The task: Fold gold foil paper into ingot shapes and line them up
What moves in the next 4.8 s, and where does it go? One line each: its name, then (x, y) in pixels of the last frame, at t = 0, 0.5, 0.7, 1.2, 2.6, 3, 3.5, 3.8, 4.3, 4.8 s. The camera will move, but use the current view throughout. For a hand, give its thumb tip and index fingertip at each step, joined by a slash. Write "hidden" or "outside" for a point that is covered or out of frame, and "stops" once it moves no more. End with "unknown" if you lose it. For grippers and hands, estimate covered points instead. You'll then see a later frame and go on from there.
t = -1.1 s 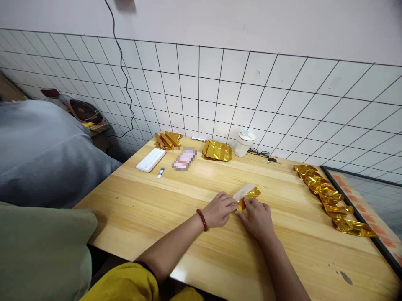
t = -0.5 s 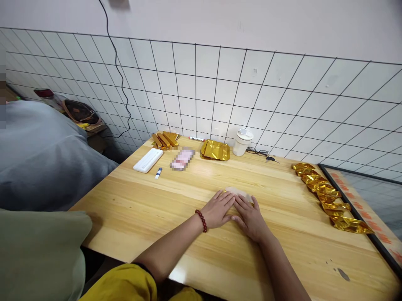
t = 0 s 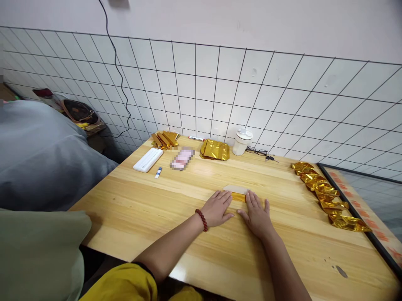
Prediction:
left hand: (235, 215)/(234, 198) (234, 215)/(233, 199) (234, 214)/(233, 197) (233, 210)/(232, 198) (231, 211)/(232, 196) (233, 211)/(231, 196) (233, 211)/(232, 197) (233, 211)/(232, 196) (233, 211)/(231, 196) (218, 190)/(218, 182)
right hand: (240, 207)/(246, 194) (250, 201)/(263, 191) (235, 213)/(239, 191) (234, 210)/(237, 195) (222, 215)/(226, 195) (226, 212)/(230, 195) (240, 205)/(248, 193) (231, 210)/(236, 192) (232, 209)/(238, 194) (233, 208)/(239, 194)

